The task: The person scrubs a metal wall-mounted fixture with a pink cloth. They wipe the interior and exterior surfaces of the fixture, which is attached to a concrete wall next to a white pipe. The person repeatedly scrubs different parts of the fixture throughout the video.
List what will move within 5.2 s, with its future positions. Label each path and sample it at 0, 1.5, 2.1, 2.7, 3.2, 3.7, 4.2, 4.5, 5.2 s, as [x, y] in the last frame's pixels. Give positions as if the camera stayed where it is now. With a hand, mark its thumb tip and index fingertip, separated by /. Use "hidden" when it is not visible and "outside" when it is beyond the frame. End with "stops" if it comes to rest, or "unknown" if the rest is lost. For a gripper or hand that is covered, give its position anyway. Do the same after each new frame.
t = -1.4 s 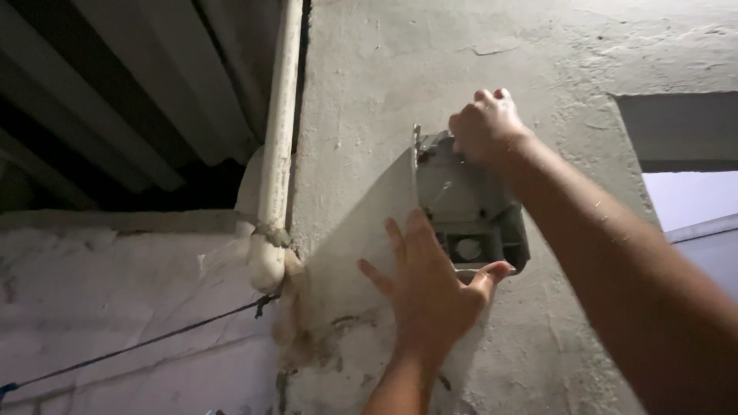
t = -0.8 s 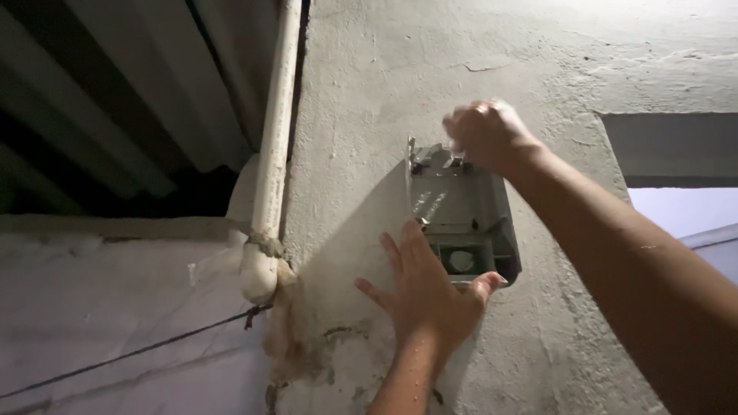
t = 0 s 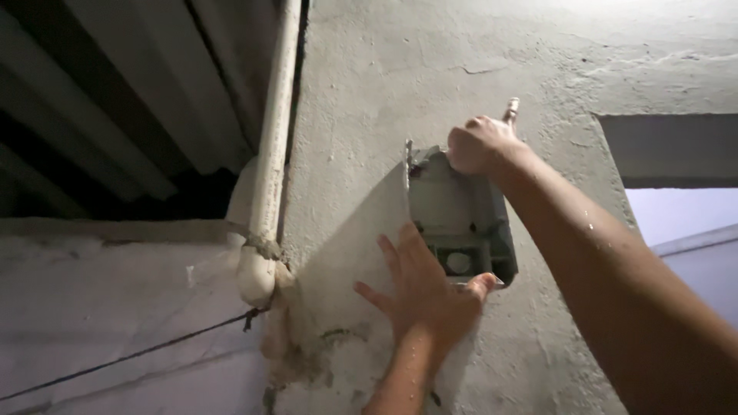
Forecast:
pink cloth: hidden [442, 160] [431, 157] [421, 155] [413, 169] [419, 215] [431, 233] [433, 232] [443, 251]
left hand: [493, 284]/[401, 227] [499, 282]/[401, 222] [499, 281]/[408, 220] [492, 282]/[406, 222] [490, 281]/[397, 223] [485, 284]/[394, 221] [481, 286]/[397, 224] [485, 287]/[396, 223] [424, 284]/[403, 220]
right hand: [455, 151]/[462, 155] [455, 163]/[446, 165] [427, 169]/[418, 155] [432, 150]/[433, 143] [425, 180]/[428, 180] [421, 226]/[413, 221] [424, 239]/[445, 239] [427, 233]/[447, 238] [446, 279]/[436, 271]

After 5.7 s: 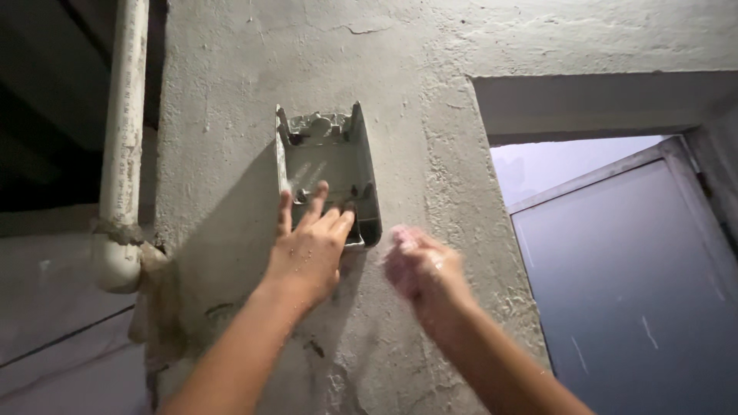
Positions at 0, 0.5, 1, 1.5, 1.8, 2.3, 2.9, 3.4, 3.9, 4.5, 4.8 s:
pink cloth: [400, 256] [380, 253] [402, 211] [384, 262] [394, 225] [388, 255] [383, 254] [382, 258] [347, 309] [387, 228] [390, 194]
left hand: [322, 253]/[348, 209] [330, 254]/[352, 218] [323, 263]/[353, 223] [321, 260]/[352, 220] [323, 258]/[350, 223] [330, 259]/[353, 223] [331, 263]/[352, 227] [332, 261]/[352, 225] [330, 263]/[352, 227] [325, 267]/[353, 222] [323, 268]/[355, 225]
right hand: [403, 233]/[390, 228] [378, 240]/[377, 235] [403, 189]/[390, 193] [394, 279]/[386, 226] [385, 236]/[380, 215] [379, 258]/[372, 251] [377, 250]/[366, 249] [372, 258]/[366, 244] [355, 297]/[348, 285] [393, 227]/[390, 202] [389, 194]/[383, 191]

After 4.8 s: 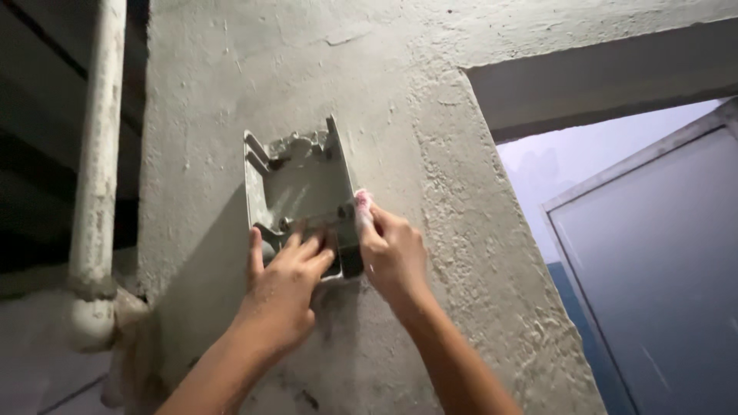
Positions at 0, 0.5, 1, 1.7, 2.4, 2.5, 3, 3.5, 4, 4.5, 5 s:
pink cloth: [363, 207] [378, 275] [334, 313] [303, 305] [306, 291] [295, 251] [233, 250] [231, 263] [263, 236] [252, 259] [256, 249]
left hand: [297, 301]/[331, 247] [299, 299]/[334, 245] [254, 277]/[281, 247] [246, 268]/[261, 262] [246, 270]/[259, 266] [239, 274]/[256, 260] [243, 287]/[195, 230] [230, 278]/[198, 237] [236, 287]/[203, 244] [229, 270]/[206, 243] [227, 280]/[184, 238]
right hand: [359, 208]/[358, 205] [375, 259]/[365, 263] [359, 353]/[328, 322] [312, 313]/[299, 311] [299, 303]/[287, 291] [291, 272]/[282, 254] [228, 242]/[238, 241] [234, 273]/[238, 278] [255, 241]/[267, 241] [258, 266]/[270, 260] [252, 262]/[263, 262]

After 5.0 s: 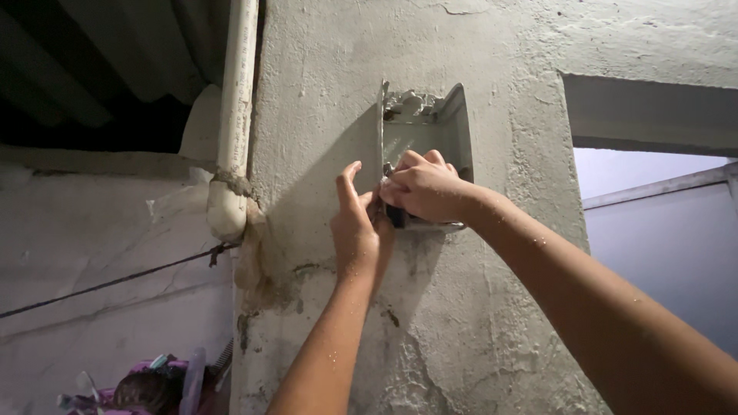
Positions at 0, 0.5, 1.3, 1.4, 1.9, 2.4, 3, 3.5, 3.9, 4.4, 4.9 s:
pink cloth: [387, 188] [396, 167] hidden hidden hidden [417, 163] [413, 184] [413, 188] [424, 173] [408, 231] [444, 286]
left hand: [376, 207]/[354, 163] [397, 198]/[355, 169] [379, 202]/[354, 163] [381, 206]/[355, 164] [391, 201]/[358, 164] [384, 214]/[371, 166] [392, 207]/[371, 167] [390, 215]/[381, 174] [402, 204]/[384, 177] [391, 217]/[385, 179] [401, 270]/[419, 263]
right hand: [386, 198]/[386, 200] [396, 167]/[400, 173] [394, 202]/[395, 193] [394, 201]/[394, 192] [395, 188]/[392, 190] [411, 162]/[402, 154] [427, 191]/[412, 188] [415, 190]/[404, 190] [427, 181]/[423, 190] [438, 227]/[416, 226] [453, 278]/[428, 275]

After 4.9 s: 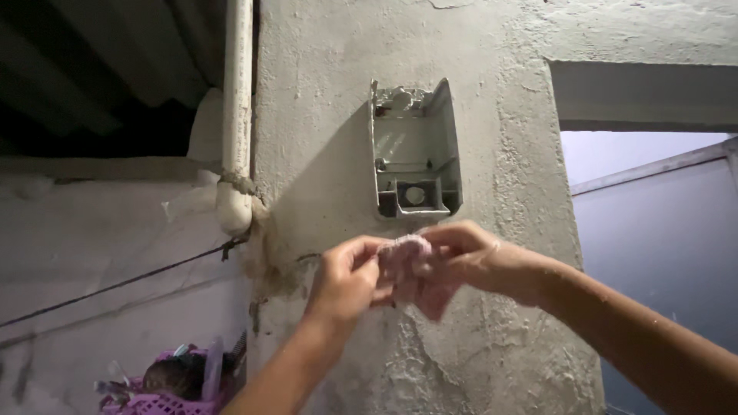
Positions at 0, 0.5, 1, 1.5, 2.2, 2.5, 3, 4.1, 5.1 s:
pink cloth: [415, 272] [416, 294] [391, 290] [358, 283] [344, 257] [315, 166] [363, 120] [362, 108] [364, 111]
left hand: [379, 259]/[396, 252] [394, 293]/[382, 254] [362, 285]/[359, 278] [315, 282]/[313, 296] [332, 252]/[318, 209] [313, 172]/[287, 129] [359, 132]/[362, 101] [364, 120]/[363, 113] [366, 130]/[353, 105]
right hand: [420, 265]/[400, 263] [421, 277]/[418, 259] [416, 281]/[416, 280] [361, 288]/[374, 275] [357, 222]/[350, 233] [391, 238]/[391, 203] [388, 222]/[384, 207] [391, 219]/[387, 211] [397, 223]/[389, 209]

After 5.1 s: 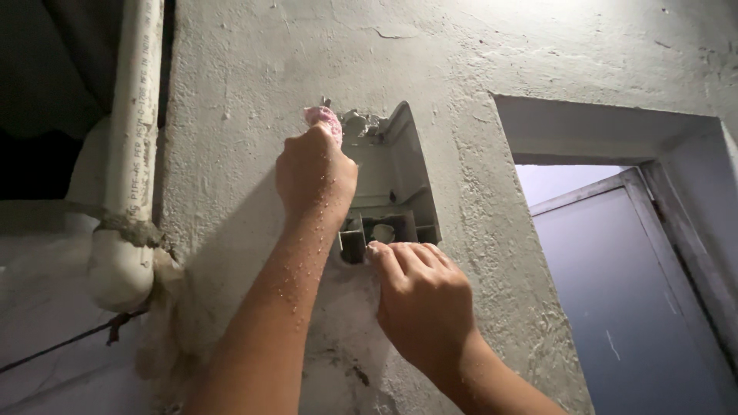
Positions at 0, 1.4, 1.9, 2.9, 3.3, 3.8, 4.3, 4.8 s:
pink cloth: [324, 122] [333, 171] [344, 202] [343, 208] [342, 210] [338, 202] [338, 316] [386, 373]
left hand: [328, 147]/[308, 115] [325, 188]/[326, 191] [336, 196]/[348, 211] [344, 196]/[336, 192] [349, 217]/[341, 222] [348, 216]/[342, 224] [331, 239]/[333, 259] [360, 302]/[363, 326]
right hand: [389, 266]/[376, 248] [390, 266]/[381, 250] [388, 265]/[380, 248] [395, 269]/[384, 243] [389, 272]/[383, 249] [392, 272]/[384, 256] [370, 363]/[374, 287] [413, 371]/[386, 317]

